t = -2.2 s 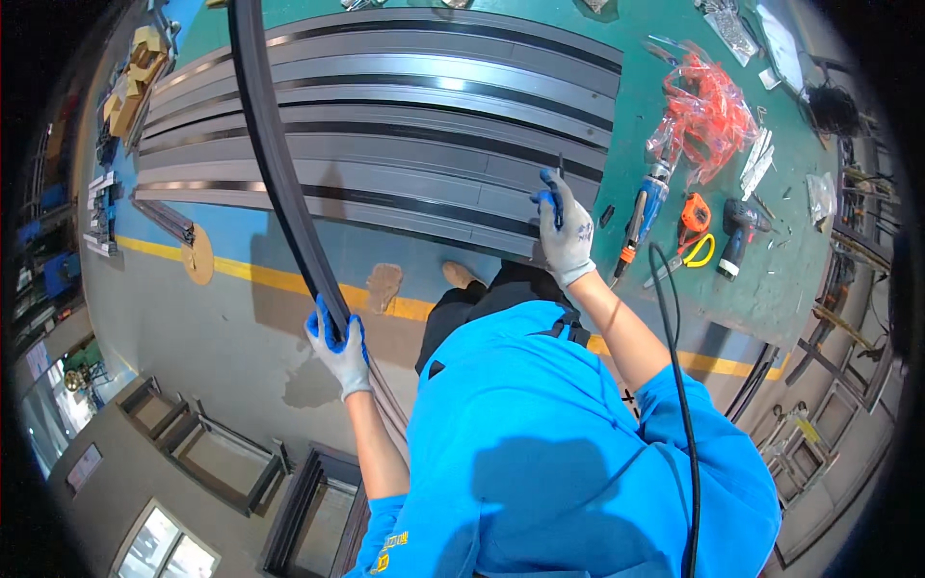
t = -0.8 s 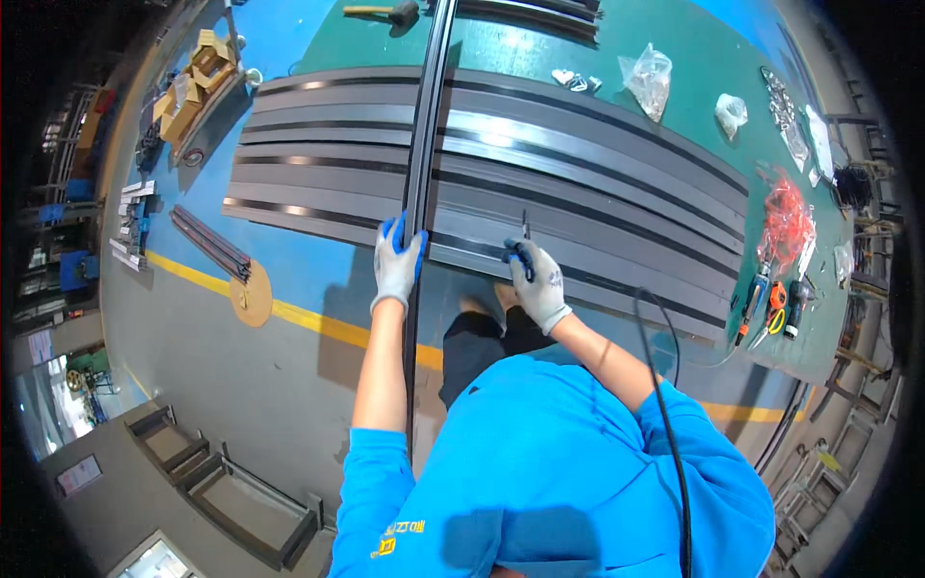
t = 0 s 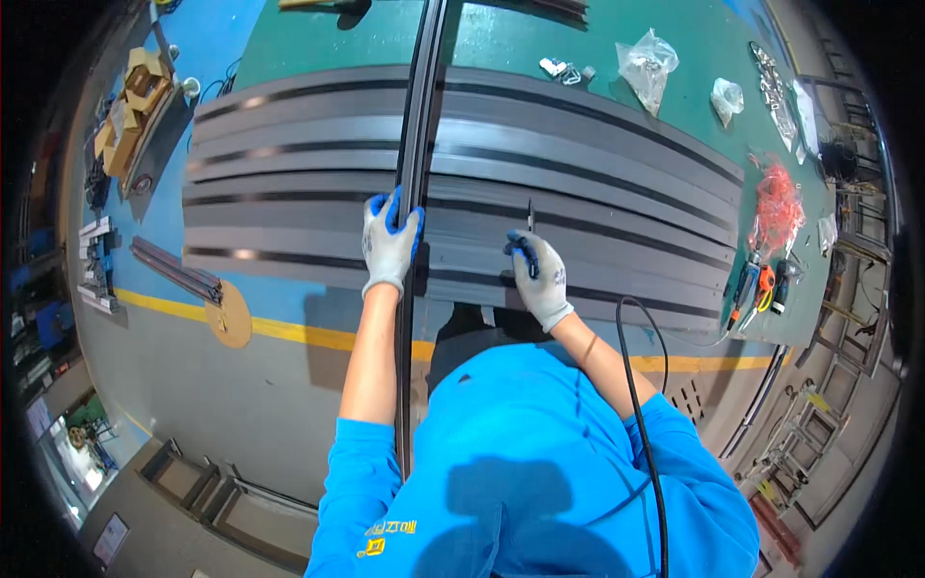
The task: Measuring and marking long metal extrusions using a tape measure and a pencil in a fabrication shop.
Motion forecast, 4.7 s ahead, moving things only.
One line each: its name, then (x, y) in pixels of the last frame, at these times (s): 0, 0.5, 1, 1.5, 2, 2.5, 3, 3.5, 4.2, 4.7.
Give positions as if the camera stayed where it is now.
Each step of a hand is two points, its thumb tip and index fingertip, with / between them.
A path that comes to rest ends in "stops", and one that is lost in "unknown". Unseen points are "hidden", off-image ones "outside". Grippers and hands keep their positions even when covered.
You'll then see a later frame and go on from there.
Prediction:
long dark metal extrusion bar: (413, 181) (425, 165) (367, 159) (325, 164) (329, 168) (375, 103) stops
black marking pen: (530, 231) (540, 195) (578, 183) hidden hidden hidden hidden hidden hidden (760, 206)
orange tape measure: (765, 279) (765, 279) (765, 279) (765, 279) (762, 276) (775, 264) (638, 237) (461, 182) (441, 111) (382, 94)
left hand: (416, 210)/(398, 190) (422, 208)/(401, 187) (358, 192)/(347, 179) (324, 190)/(312, 179) (311, 188)/(298, 177) (561, 207)/(566, 175) (612, 243)/(614, 223) (460, 178)/(471, 165) (443, 108)/(441, 114) (388, 102)/(371, 111)
right hand: (520, 252)/(516, 230) (525, 223)/(524, 198) (559, 205)/(568, 182) (737, 249)/(742, 256) (754, 271)/(772, 283) (767, 257)/(782, 259) (623, 231)/(634, 200) (643, 189)/(649, 168) (721, 188)/(726, 187) (761, 198)/(767, 196)

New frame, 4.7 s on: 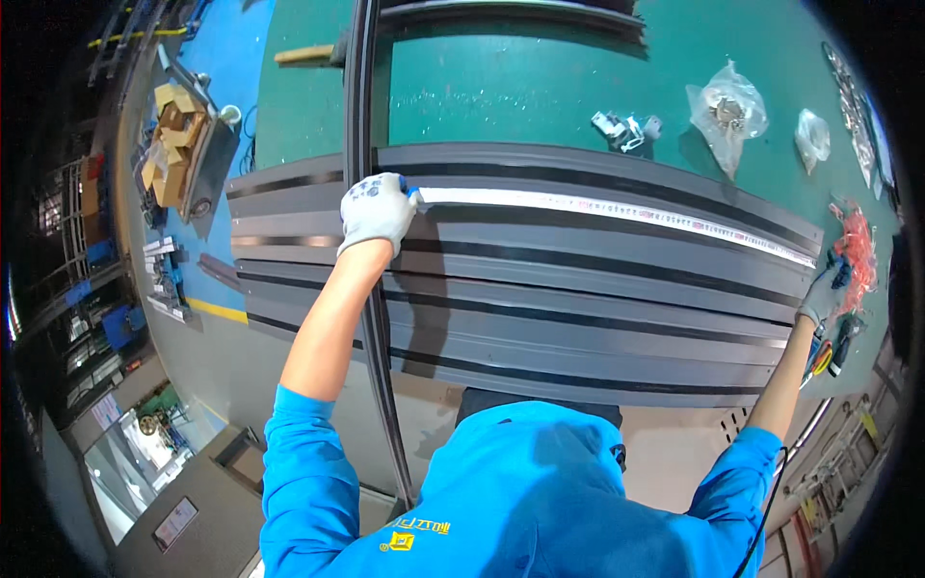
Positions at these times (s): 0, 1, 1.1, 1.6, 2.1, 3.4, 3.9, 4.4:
black marking pen: (834, 267) (540, 172) (538, 175) (539, 173) (540, 175) (539, 175) (580, 165) hidden
orange tape measure: (397, 199) (403, 196) (403, 196) (405, 195) (407, 196) (409, 206) (404, 210) (518, 410)
left hand: (411, 191)/(396, 201) (421, 189)/(408, 202) (420, 190)/(407, 203) (418, 189)/(405, 205) (417, 189)/(405, 204) (416, 189)/(404, 200) (414, 201)/(404, 208) (542, 405)/(554, 392)
right hand: (836, 260)/(843, 255) (517, 165)/(509, 166) (522, 168)/(512, 165) (521, 165)/(512, 164) (521, 166)/(512, 164) (515, 167)/(511, 167) (560, 159)/(555, 143) (805, 337)/(815, 316)

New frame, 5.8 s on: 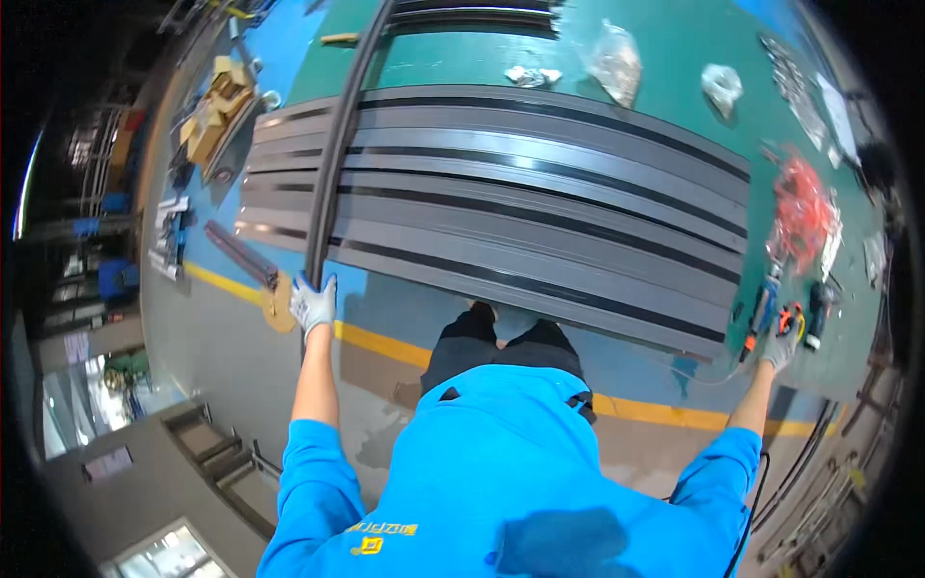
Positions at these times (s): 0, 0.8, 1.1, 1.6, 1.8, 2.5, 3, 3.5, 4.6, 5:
long dark metal extrusion bar: (327, 188) (382, 185) (395, 203) (400, 198) (401, 197) (394, 189) (397, 199) (399, 203) (429, 201) (429, 205)
black marking pen: hidden (522, 182) (454, 162) (423, 160) (423, 159) (425, 156) (414, 162) (416, 160) hidden hidden
left hand: (329, 273)/(297, 271) (363, 305)/(346, 292) (378, 306)/(348, 293) (384, 310)/(351, 296) (378, 301)/(366, 298) (379, 303)/(357, 306) (378, 286)/(355, 270) (384, 293)/(365, 269) (411, 169)/(407, 149) (412, 168)/(408, 151)
right hand: (780, 313)/(797, 307) (519, 188)/(527, 167) (440, 176)/(442, 153) (408, 175)/(415, 148) (408, 173)/(416, 147) (409, 169)/(417, 143) (396, 171)/(409, 143) (390, 176)/(410, 147) (439, 128)/(444, 121) (455, 133)/(459, 127)

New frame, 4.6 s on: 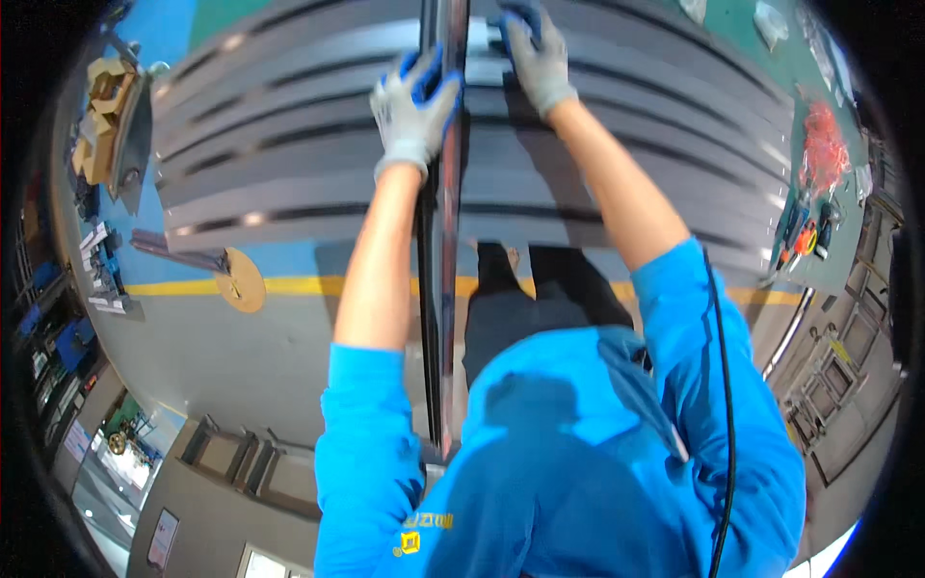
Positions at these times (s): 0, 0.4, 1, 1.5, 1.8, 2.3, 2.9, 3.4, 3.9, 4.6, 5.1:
long dark metal extrusion bar: (445, 116) (446, 123) (446, 130) (453, 121) (443, 111) (440, 99) (438, 91) (439, 84) stops
black marking pen: hidden hidden hidden hidden (524, 31) (510, 38) (501, 24) (487, 15) (474, 34) (495, 51) (480, 80)
left hand: (459, 79)/(441, 52) (461, 78)/(441, 55) (463, 79)/(442, 53) (469, 78)/(449, 54) (458, 90)/(441, 65) (452, 93)/(436, 67) (453, 95)/(438, 66) (452, 98)/(435, 69) stops
right hand: (502, 22)/(501, 13) (511, 29)/(510, 21) (508, 29)/(509, 21) (516, 24)/(515, 15) (509, 27)/(505, 11) (491, 33)/(496, 13) (484, 24)/(496, 5) (472, 13)/outside (464, 34)/(474, 14) (474, 58)/(489, 38) (468, 92)/(480, 67)

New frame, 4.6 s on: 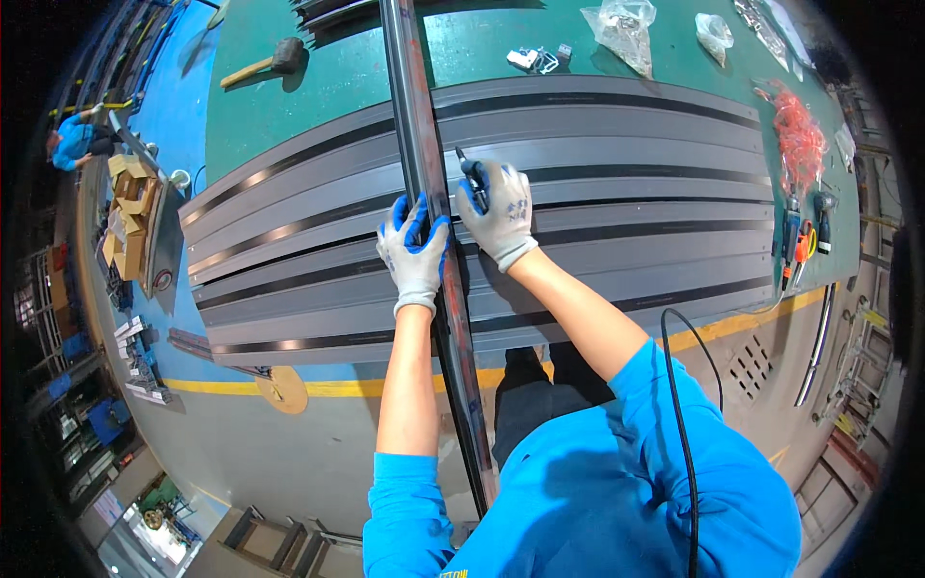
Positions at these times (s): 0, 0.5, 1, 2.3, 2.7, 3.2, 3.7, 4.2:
long dark metal extrusion bar: (431, 210) (430, 214) (428, 215) (439, 231) (443, 241) stops
black marking pen: (473, 178) (465, 208) (452, 193) (472, 259) (475, 284) (496, 333) (485, 338) (482, 340)
right hand: (456, 188)/(465, 166) (457, 221)/(463, 197) (444, 200)/(451, 177) (464, 267)/(465, 243) (471, 294)/(467, 269) (495, 343)/(490, 321) (486, 346)/(480, 324) (477, 346)/(477, 326)

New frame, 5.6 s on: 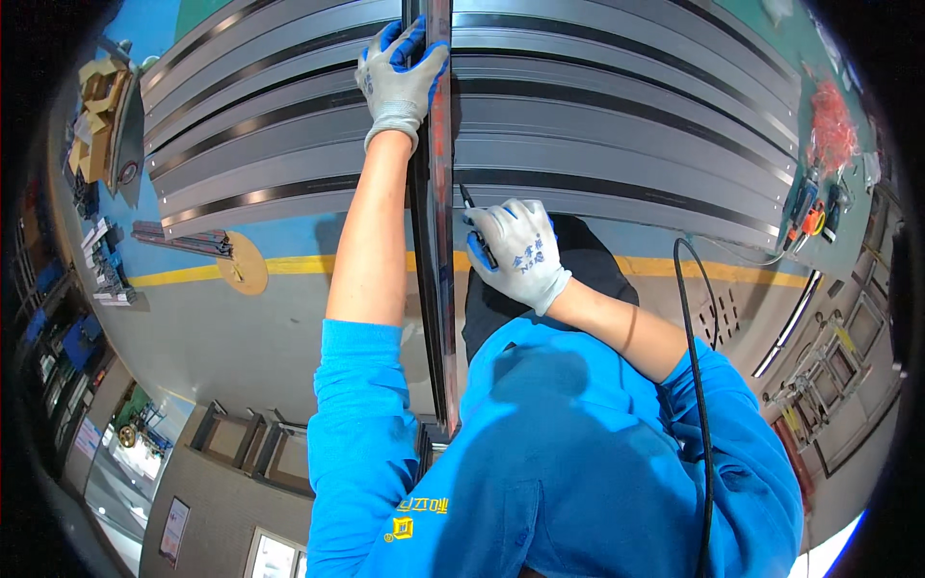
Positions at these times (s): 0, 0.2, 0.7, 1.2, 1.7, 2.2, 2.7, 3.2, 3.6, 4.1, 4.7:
long dark metal extrusion bar: (432, 84) (435, 84) (431, 78) (434, 98) (274, 130) (202, 179) (215, 161) (222, 149) (222, 150) (219, 146) (219, 142)
black marking pen: (478, 228) (471, 227) (473, 224) (552, 83) (351, 80) (231, 146) (238, 105) (231, 81) (230, 56) (234, 53) (237, 51)
left hand: (450, 48)/(428, 28) (451, 48)/(428, 30) (449, 47)/(425, 27) (456, 252)/(414, 243) (326, 264)/(307, 262) (234, 259)/(228, 254) (237, 253)/(231, 247) (236, 265)/(228, 256) (234, 261)/(226, 253) (233, 254)/(227, 247) (234, 252)/(227, 243)
right hand: (476, 239)/(470, 212) (469, 237)/(464, 210) (472, 235)/(464, 206) (535, 97)/(537, 64) (344, 98)/(331, 73) (231, 161)/(220, 139) (238, 122)/(225, 100) (232, 106)/(214, 82) (227, 79)/(216, 59) (231, 74)/(219, 54) (236, 73)/(224, 51)

